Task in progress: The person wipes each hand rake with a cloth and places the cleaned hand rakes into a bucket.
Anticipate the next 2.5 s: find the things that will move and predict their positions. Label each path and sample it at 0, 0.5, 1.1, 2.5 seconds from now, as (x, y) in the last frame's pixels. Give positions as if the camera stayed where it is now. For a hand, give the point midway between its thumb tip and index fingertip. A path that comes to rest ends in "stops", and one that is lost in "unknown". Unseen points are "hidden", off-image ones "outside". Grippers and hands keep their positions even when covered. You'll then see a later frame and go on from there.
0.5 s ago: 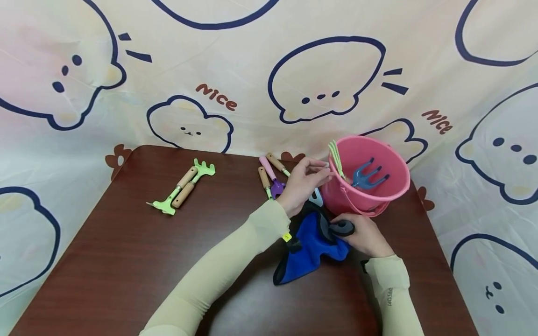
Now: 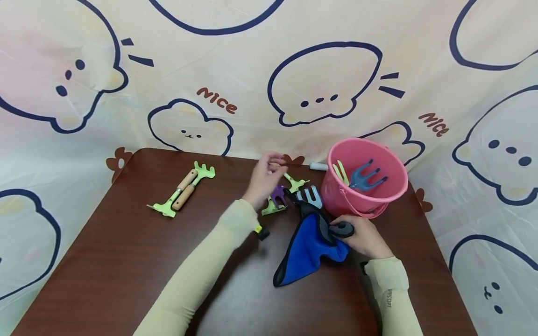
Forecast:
green hand rake with wooden handle: (192, 186) (197, 181) (205, 187) (252, 200)
left hand: (278, 162) (195, 182) (198, 189) (246, 207)
right hand: (327, 230) (327, 230) (327, 230) (326, 183)

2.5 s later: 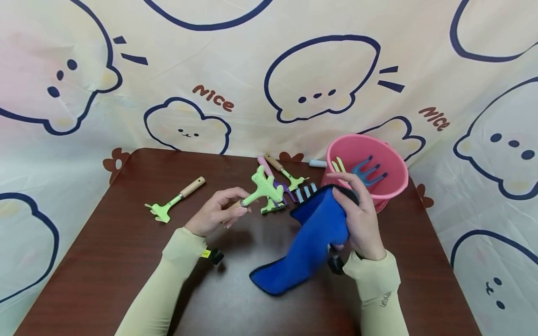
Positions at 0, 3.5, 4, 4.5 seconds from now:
green hand rake with wooden handle: (245, 202) (256, 211) (256, 221) (251, 188)
blue and dark grey cloth: (311, 238) (281, 233) (284, 234) (295, 216)
left hand: (244, 207) (256, 218) (256, 226) (251, 192)
right hand: (325, 181) (287, 196) (289, 181) (291, 184)

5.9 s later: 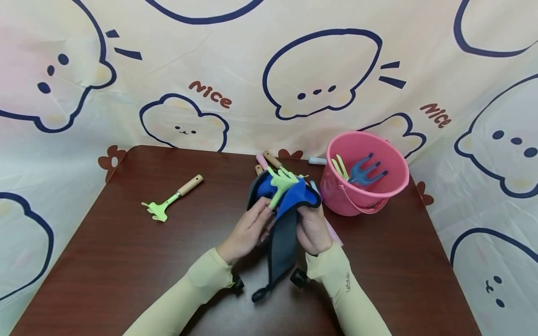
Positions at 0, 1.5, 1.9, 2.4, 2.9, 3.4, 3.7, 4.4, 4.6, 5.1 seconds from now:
green hand rake with wooden handle: (274, 203) (267, 200) (266, 205) (263, 212) (252, 207) (222, 181) (222, 173) (233, 177) (249, 181) (315, 158)
blue and dark grey cloth: hidden (276, 233) (276, 237) (275, 238) (270, 237) (291, 226) (312, 230) (313, 238) stops
left hand: (269, 210) (262, 203) (259, 206) (254, 206) (239, 197) (180, 169) (175, 166) (198, 173) (216, 174) (283, 150)

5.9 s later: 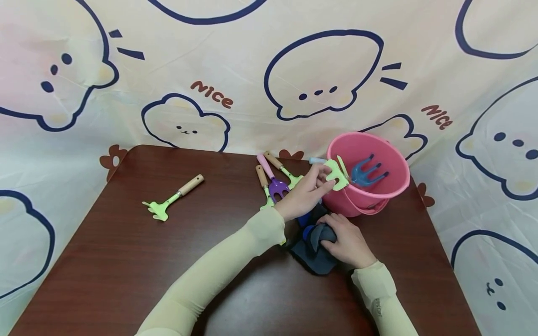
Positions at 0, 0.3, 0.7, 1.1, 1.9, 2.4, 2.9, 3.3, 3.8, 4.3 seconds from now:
green hand rake with wooden handle: (177, 196) (177, 196) (177, 196) (177, 196) (212, 159) (223, 161) (270, 197) (266, 209) (268, 207) (266, 204)
blue and dark grey cloth: (314, 241) (313, 239) (313, 239) (314, 239) (312, 239) (297, 219) (287, 215) (285, 221) (289, 213) (290, 211)
left hand: (327, 175) (317, 176) (283, 158) (211, 158) (203, 156) (201, 165) (253, 202) (259, 217) (262, 212) (260, 210)
right hand: (314, 232) (314, 232) (315, 232) (316, 232) (317, 228) (304, 206) (285, 192) (278, 198) (289, 191) (292, 189)

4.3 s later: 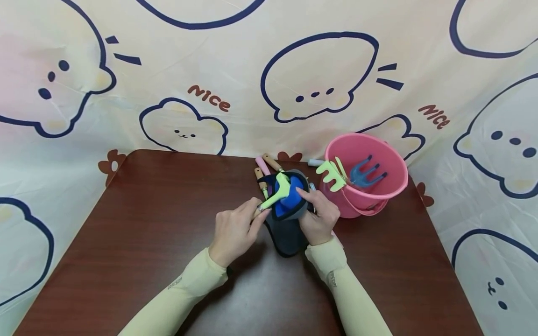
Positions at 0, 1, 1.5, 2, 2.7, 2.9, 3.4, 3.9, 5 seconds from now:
green hand rake with wooden handle: (263, 206) (253, 197) (256, 210) (249, 213) (248, 221) (248, 221) (240, 202) (275, 206) (265, 214)
blue and dark grey cloth: (288, 213) (286, 208) (276, 235) (275, 236) (277, 240) (277, 239) (282, 227) (278, 220) (267, 235)
left hand: (259, 212) (251, 202) (250, 214) (244, 214) (240, 221) (238, 220) (237, 205) (271, 217) (261, 201)
right hand: (290, 191) (296, 175) (282, 191) (283, 195) (266, 213) (269, 209) (283, 190) (280, 185) (269, 210)

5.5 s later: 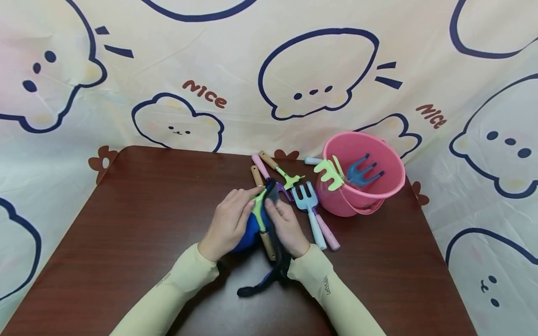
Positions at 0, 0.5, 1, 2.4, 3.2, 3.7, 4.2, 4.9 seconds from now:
green hand rake with wooden handle: (261, 224) (253, 201) (241, 205) (231, 177) (327, 153) (332, 159) stops
green hand rake with wooden handle: (258, 179) (258, 179) (258, 179) (258, 179) (258, 179) (258, 179) (258, 179) (254, 203)
blue and dark grey cloth: (267, 240) (260, 239) (269, 248) (320, 243) stops
left hand: (255, 196) (251, 195) (214, 172) (191, 155) (300, 130) (322, 150) (277, 159) (241, 197)
right hand: (260, 207) (248, 211) (254, 218) (305, 232) stops

